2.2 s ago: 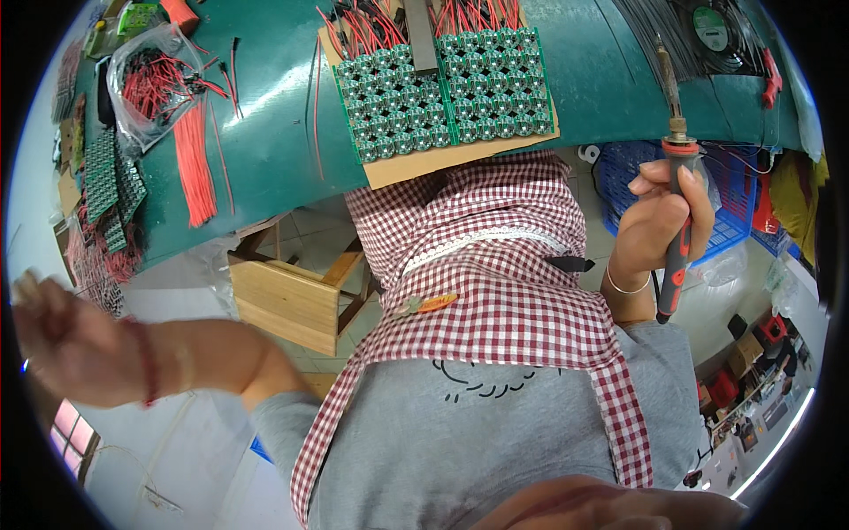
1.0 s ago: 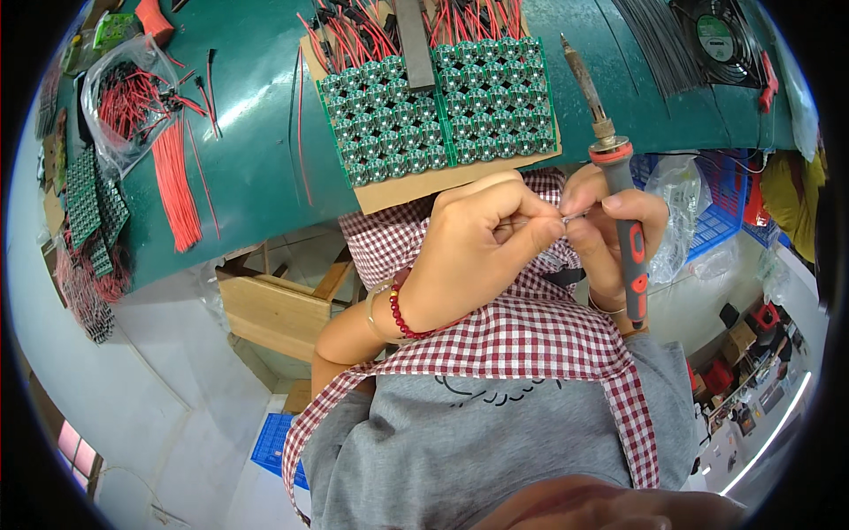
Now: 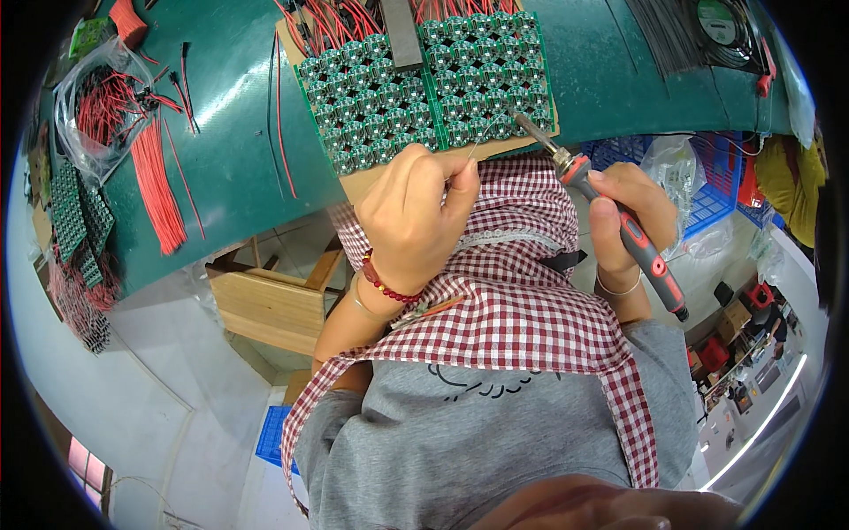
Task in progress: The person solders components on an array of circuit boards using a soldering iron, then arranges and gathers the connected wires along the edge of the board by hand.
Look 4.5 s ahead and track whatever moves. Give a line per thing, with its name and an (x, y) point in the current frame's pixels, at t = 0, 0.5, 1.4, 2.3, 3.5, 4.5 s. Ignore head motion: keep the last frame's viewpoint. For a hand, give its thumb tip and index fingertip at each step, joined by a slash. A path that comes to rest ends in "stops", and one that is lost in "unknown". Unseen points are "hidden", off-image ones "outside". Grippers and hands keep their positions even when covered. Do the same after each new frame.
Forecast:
gray and red soldering iron: (604, 205) (597, 211) (594, 225) (598, 195) (602, 198) (589, 217)
thin silver solder wire: (474, 152) (476, 150) (482, 145) (488, 123) (494, 120) (503, 123)
left hand: (463, 164)/(451, 174) (467, 162)/(456, 166) (469, 159)/(462, 164) (471, 138)/(462, 143) (474, 134)/(469, 139) (482, 127)/(479, 138)
right hand: (593, 197)/(597, 176) (580, 199)/(586, 177) (573, 207)/(580, 183) (582, 176)/(586, 153) (582, 176)/(585, 154) (566, 196)/(574, 170)

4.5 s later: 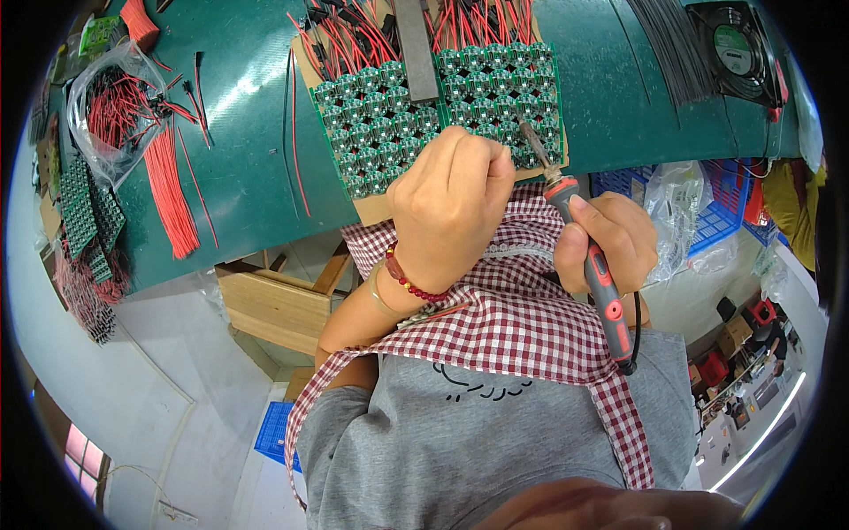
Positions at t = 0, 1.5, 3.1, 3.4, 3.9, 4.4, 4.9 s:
gray and red soldering iron: (588, 241) (606, 212) (608, 189) (607, 192) (617, 204) (613, 194) (612, 192)
thin silver solder wire: (511, 146) (501, 120) (506, 93) (508, 96) (510, 104) (517, 103) (519, 102)
left hand: (491, 148)/(487, 160) (483, 130)/(485, 127) (491, 104)/(484, 105) (491, 101)/(491, 101) (492, 108)/(495, 100) (502, 115)/(499, 111) (505, 111)/(503, 110)
right hand: (567, 219)/(576, 196) (589, 181)/(594, 161) (590, 158)/(595, 141) (586, 161)/(592, 143) (603, 179)/(614, 153) (592, 176)/(602, 154) (588, 172)/(596, 152)

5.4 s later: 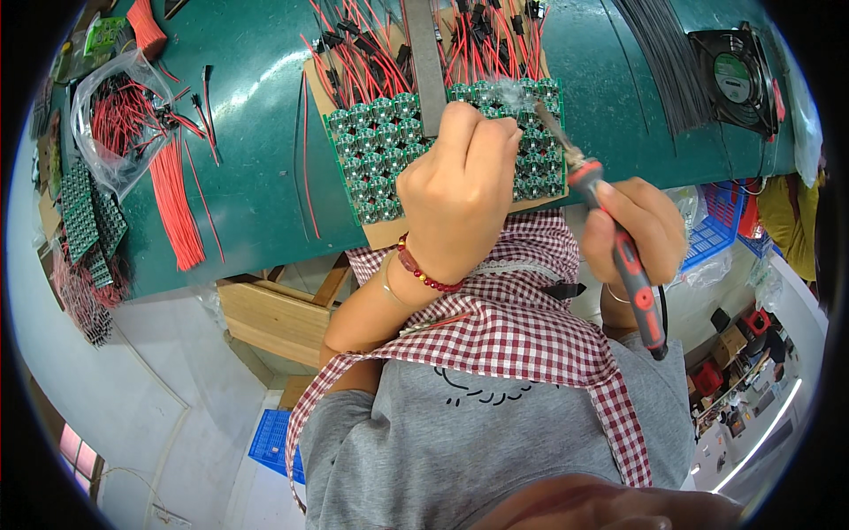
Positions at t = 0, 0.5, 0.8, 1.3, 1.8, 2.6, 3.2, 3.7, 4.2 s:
gray and red soldering iron: (613, 221) (612, 220) (609, 213) (607, 214) (613, 218) (626, 201) (638, 220) (610, 227) (601, 234)
thin silver solder wire: (521, 126) (520, 129) (520, 120) (524, 119) (515, 126) (519, 119) (521, 136) (518, 145) (518, 142)
left hand: (508, 134)/(502, 132) (508, 137)/(503, 136) (508, 127)/(503, 125) (511, 128)/(502, 128) (505, 136)/(499, 132) (507, 130)/(503, 126) (501, 143)/(493, 154) stops
right hand: (592, 199)/(600, 181) (595, 201)/(603, 183) (590, 193)/(597, 175) (590, 198)/(600, 179) (599, 199)/(605, 181) (605, 174)/(609, 163) (627, 199)/(635, 187) (590, 216)/(599, 194) (583, 216)/(585, 200)

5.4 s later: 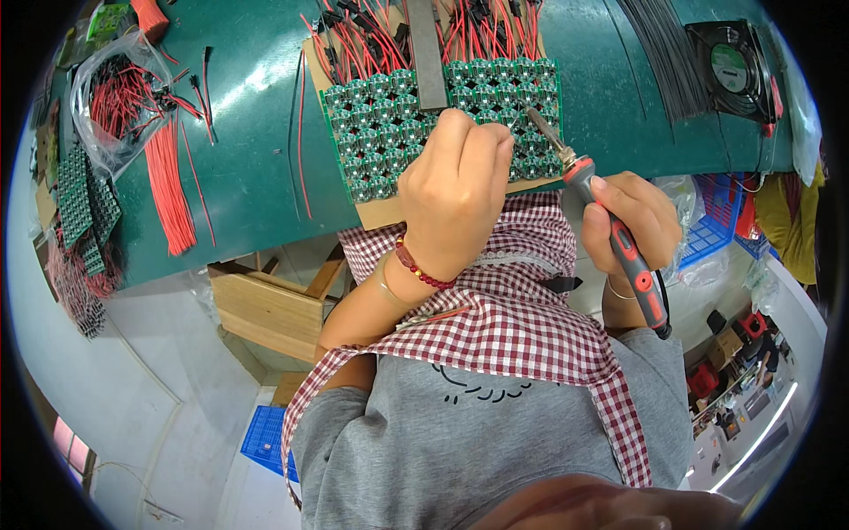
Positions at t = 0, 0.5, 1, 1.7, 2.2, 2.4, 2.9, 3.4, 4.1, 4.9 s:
gray and red soldering iron: (606, 213) (603, 211) (619, 238) (613, 213) (614, 207) (634, 199) (614, 208) (657, 206) (632, 231) (607, 233)
thin silver solder wire: (512, 126) (513, 121) (511, 142) (514, 122) (514, 122) (510, 126) (514, 122) (513, 125) (515, 150) (515, 145)
left hand: (498, 138)/(496, 135) (503, 136)/(499, 133) (499, 156)/(496, 149) (501, 138)/(497, 132) (502, 138)/(499, 131) (497, 140)/(495, 135) (501, 136)/(499, 131) (498, 136)/(499, 133) (500, 162)/(498, 161) (500, 160)/(499, 157)
right hand: (589, 196)/(596, 178) (584, 195)/(593, 177) (603, 227)/(612, 205) (596, 197)/(605, 178) (593, 184)/(600, 168) (609, 171)/(613, 160) (592, 179)/(602, 169) (632, 166)/(634, 163) (618, 217)/(627, 201) (588, 220)/(597, 200)

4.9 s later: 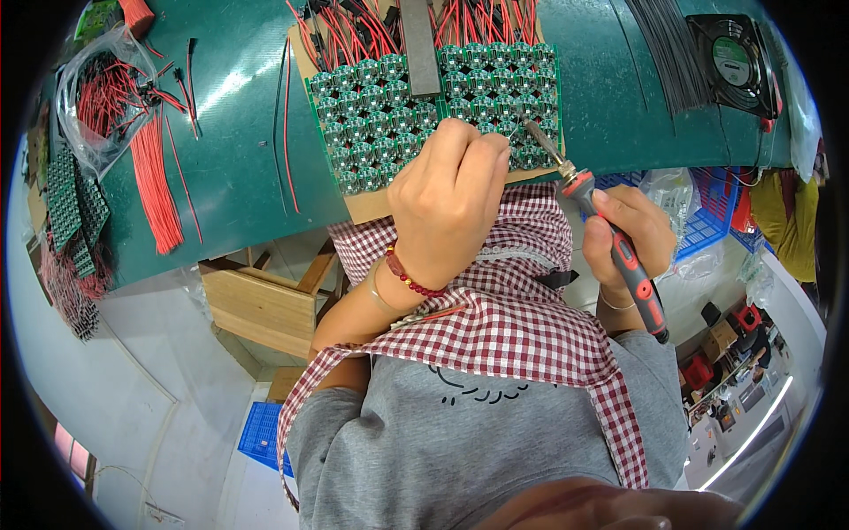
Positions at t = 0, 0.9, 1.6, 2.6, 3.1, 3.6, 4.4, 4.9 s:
gray and red soldering iron: (608, 225) (605, 256) (600, 247) (600, 249) (594, 246) (625, 267) (753, 77) (789, 191)
thin silver solder wire: (512, 134) (512, 160) (511, 159) (509, 153) (510, 149) (505, 153) (471, 187) (490, 183)
left hand: (496, 149)/(496, 146) (498, 168)/(493, 162) (493, 168)/(493, 166) (491, 168)/(496, 160) (496, 161)/(494, 157) (488, 161)/(492, 159) (453, 195)/(446, 199) (468, 193)/(466, 195)
right hand: (587, 212)/(598, 192) (593, 252)/(603, 231) (586, 241)/(595, 221) (586, 243)/(598, 221) (574, 238)/(582, 221) (608, 271)/(615, 248) (761, 75)/(754, 71) (800, 199)/(794, 173)

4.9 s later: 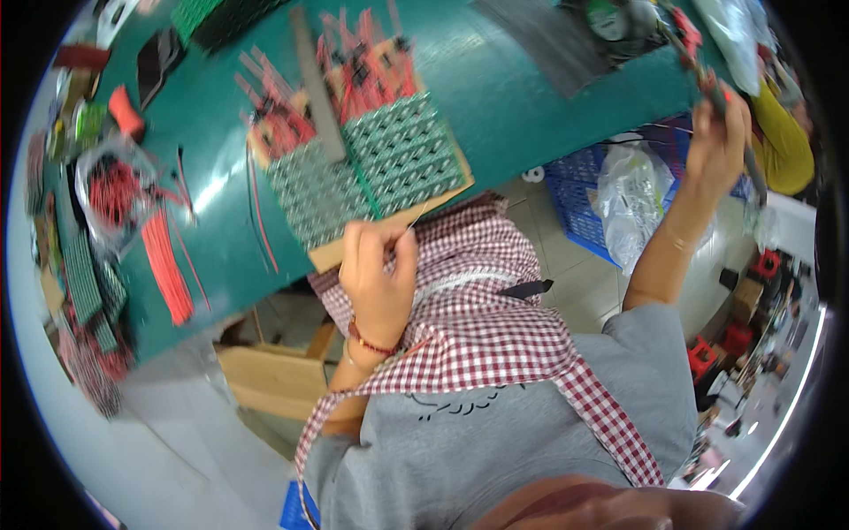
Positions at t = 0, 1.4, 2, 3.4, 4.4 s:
gray and red soldering iron: (718, 103) (511, 241) (523, 249) (518, 265) (528, 254)
thin silver solder wire: (415, 221) (422, 196) (421, 203) (426, 208) (443, 201)
left hand: (400, 235)/(396, 237) (410, 202)/(405, 203) (407, 209)/(403, 213) (423, 220)/(412, 221) (435, 209)/(423, 221)
right hand: (731, 103)/(715, 83) (495, 235)/(489, 215) (507, 243)/(506, 219) (510, 265)/(511, 243) (518, 250)/(518, 229)

